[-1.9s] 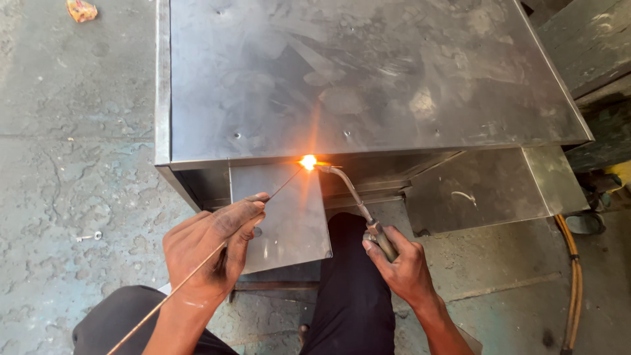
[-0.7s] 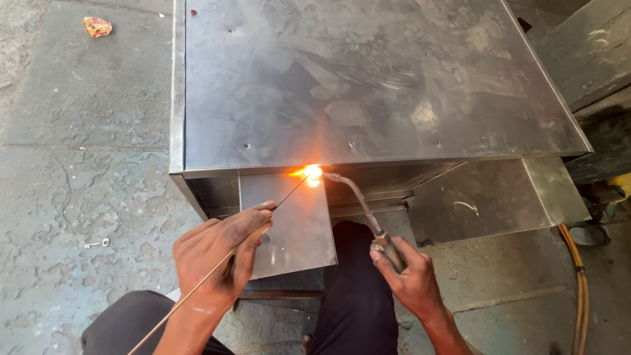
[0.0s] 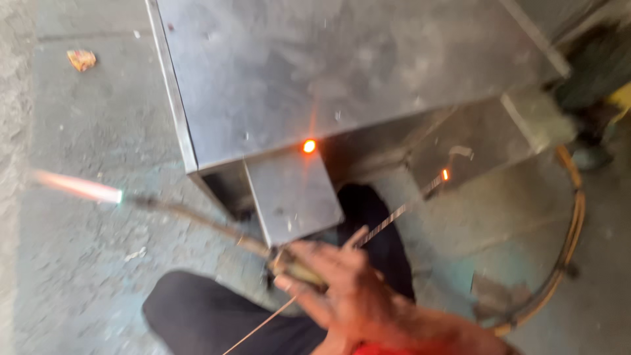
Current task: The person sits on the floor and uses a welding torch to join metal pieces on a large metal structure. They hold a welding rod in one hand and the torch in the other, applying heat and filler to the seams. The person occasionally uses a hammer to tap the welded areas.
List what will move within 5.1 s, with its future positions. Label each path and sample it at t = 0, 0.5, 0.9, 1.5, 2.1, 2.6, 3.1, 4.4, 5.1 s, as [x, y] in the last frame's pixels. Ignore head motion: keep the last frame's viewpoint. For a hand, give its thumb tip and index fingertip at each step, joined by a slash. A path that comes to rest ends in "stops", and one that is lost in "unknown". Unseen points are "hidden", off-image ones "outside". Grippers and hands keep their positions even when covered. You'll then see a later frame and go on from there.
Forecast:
gas welding torch: [251, 245] hidden hidden hidden hidden outside outside [73, 293] [313, 170]
thin welding rod: [360, 242] [155, 237] [175, 264] [116, 273] [111, 288] [117, 331] outside [161, 238] [250, 273]
hammer with brown handle: [308, 270] [308, 270] [307, 281] [326, 239] [322, 240] [392, 243] [338, 284] [390, 132] [361, 76]
left hand: [316, 278]/[323, 256] [181, 332]/[195, 298] [136, 338]/[147, 301] outside/[104, 324] outside/[92, 339] outside/[106, 333] outside [120, 279]/[156, 241] [321, 213]/[333, 206]
right hand: [299, 287]/[293, 258] [355, 262]/[351, 261] [337, 289]/[323, 273] [329, 234]/[318, 238] [328, 242]/[304, 241] [453, 277]/[424, 248] [353, 264]/[333, 258] [424, 188]/[420, 172] [314, 211]/[304, 187]

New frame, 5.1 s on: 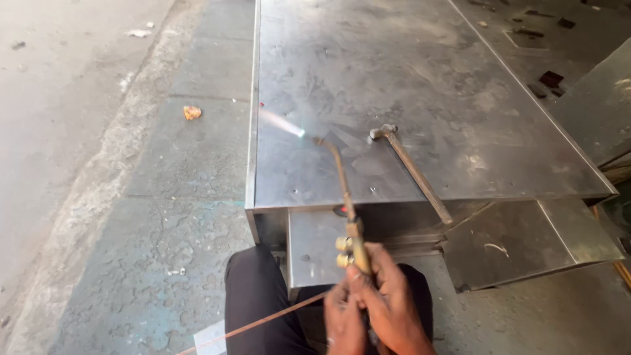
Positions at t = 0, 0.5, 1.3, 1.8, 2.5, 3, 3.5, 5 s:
gas welding torch: [355, 235] [400, 293] [392, 280] stops
thin welding rod: [281, 314] [237, 272] [258, 272] [260, 272] [262, 272] [259, 273] stops
left hand: [354, 275]/[366, 272] [273, 248]/[274, 239] [298, 245]/[298, 233] stops
right hand: [350, 269]/[345, 247] [394, 309]/[400, 297] [386, 294]/[390, 290] stops

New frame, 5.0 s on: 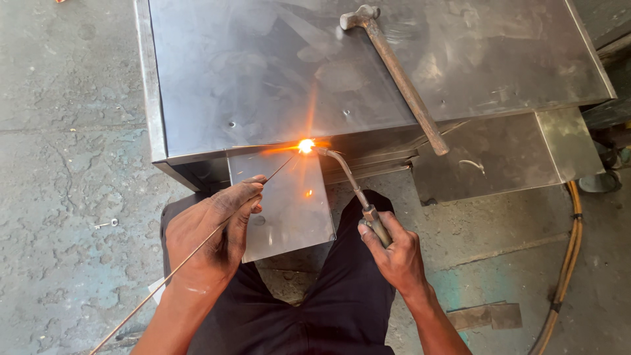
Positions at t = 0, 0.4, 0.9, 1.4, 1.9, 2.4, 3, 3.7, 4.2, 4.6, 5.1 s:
gas welding torch: [369, 211] [382, 212] [369, 210] [370, 209] stops
thin welding rod: [196, 250] [195, 250] [198, 253] [211, 255] [210, 251] [206, 251] [204, 252] [206, 251] [206, 251] [201, 255] [204, 256]
left hand: [253, 198]/[252, 185] [243, 203]/[240, 194] [249, 200]/[245, 188] [238, 221]/[233, 212] [239, 218]/[232, 208] [238, 215]/[233, 205] [239, 213]/[233, 203] [242, 210]/[237, 200] [242, 210]/[237, 200] [239, 211]/[237, 200] [239, 217]/[235, 205]
right hand: [362, 228]/[367, 218] [376, 228]/[379, 218] [364, 227]/[367, 221] [363, 224]/[367, 216] [365, 223]/[368, 214] [365, 222]/[368, 213] [366, 222]/[369, 215] [364, 222]/[366, 212] [365, 223]/[367, 213] [361, 235]/[370, 215] [360, 231]/[367, 210]

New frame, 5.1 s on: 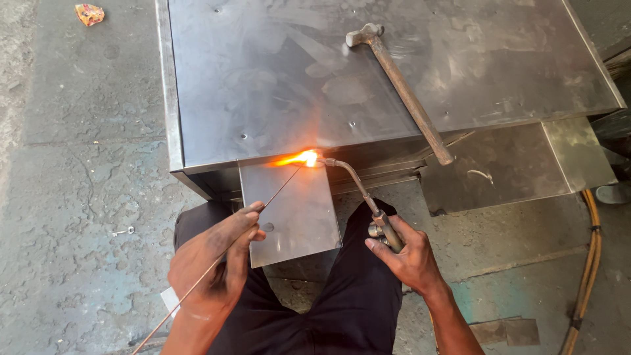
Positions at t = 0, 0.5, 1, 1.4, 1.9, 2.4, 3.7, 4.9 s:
gas welding torch: [379, 216] [380, 214] [385, 210] [382, 198] stops
thin welding rod: [218, 259] [221, 259] [217, 265] [217, 256] [214, 251] [218, 247] [223, 239] [224, 239]
left hand: [250, 224]/[247, 213] [245, 231]/[241, 220] [243, 234]/[237, 224] [232, 237]/[230, 224] [232, 232]/[230, 220] [235, 229]/[233, 217] [243, 218]/[241, 207] [246, 217]/[245, 203]
right hand: [368, 242]/[375, 222] [375, 234]/[379, 221] [380, 231]/[379, 222] [381, 219]/[379, 212] stops

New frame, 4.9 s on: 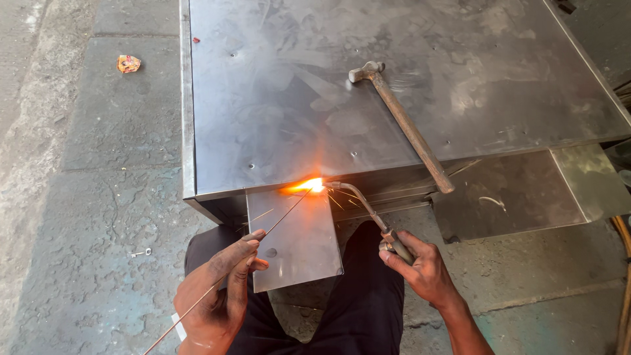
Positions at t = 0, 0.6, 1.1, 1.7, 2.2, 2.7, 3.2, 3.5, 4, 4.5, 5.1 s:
gas welding torch: [386, 234] [386, 237] [390, 239] [387, 240] [386, 242] [408, 230] [362, 222] [357, 230] [358, 228] [352, 233] [359, 235]
thin welding rod: [227, 273] [225, 279] [230, 282] [230, 283] [222, 283] [160, 274] [123, 308] [122, 327] [123, 324] [124, 350] [138, 335]
left hand: [248, 252]/[248, 239] [249, 253]/[250, 240] [253, 256]/[254, 245] [253, 254]/[256, 244] [244, 256]/[242, 247] [145, 293]/[147, 279] [169, 269]/[164, 262] [173, 280]/[166, 272] [171, 279]/[163, 271] [176, 289]/[170, 281] [185, 286]/[177, 276]
right hand: [384, 254]/[384, 243] [383, 256]/[383, 243] [387, 258]/[386, 245] [384, 259]/[386, 244] [382, 261]/[385, 245] [403, 249]/[403, 235] [368, 242]/[366, 218] [361, 247]/[360, 225] [362, 246]/[360, 223] [358, 249]/[356, 227] [363, 252]/[361, 229]

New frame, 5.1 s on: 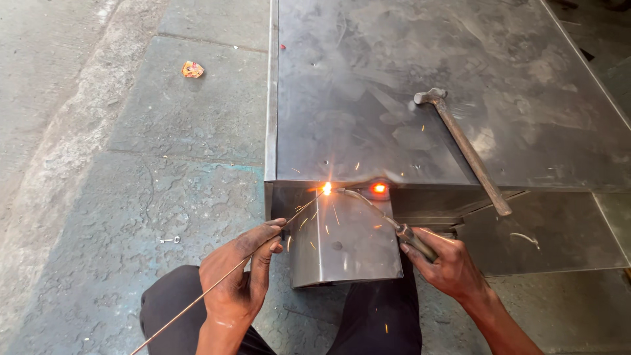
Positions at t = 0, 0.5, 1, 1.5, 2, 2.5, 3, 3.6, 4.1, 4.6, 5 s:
left hand: [274, 237]/[272, 226] [275, 235]/[273, 223] [276, 233]/[274, 221] [277, 234]/[274, 221] [276, 236]/[270, 225] [267, 236]/[259, 228] [274, 235]/[266, 227] [271, 237]/[263, 228] [271, 238]/[263, 229] [267, 242]/[255, 235] [263, 245]/[252, 237]

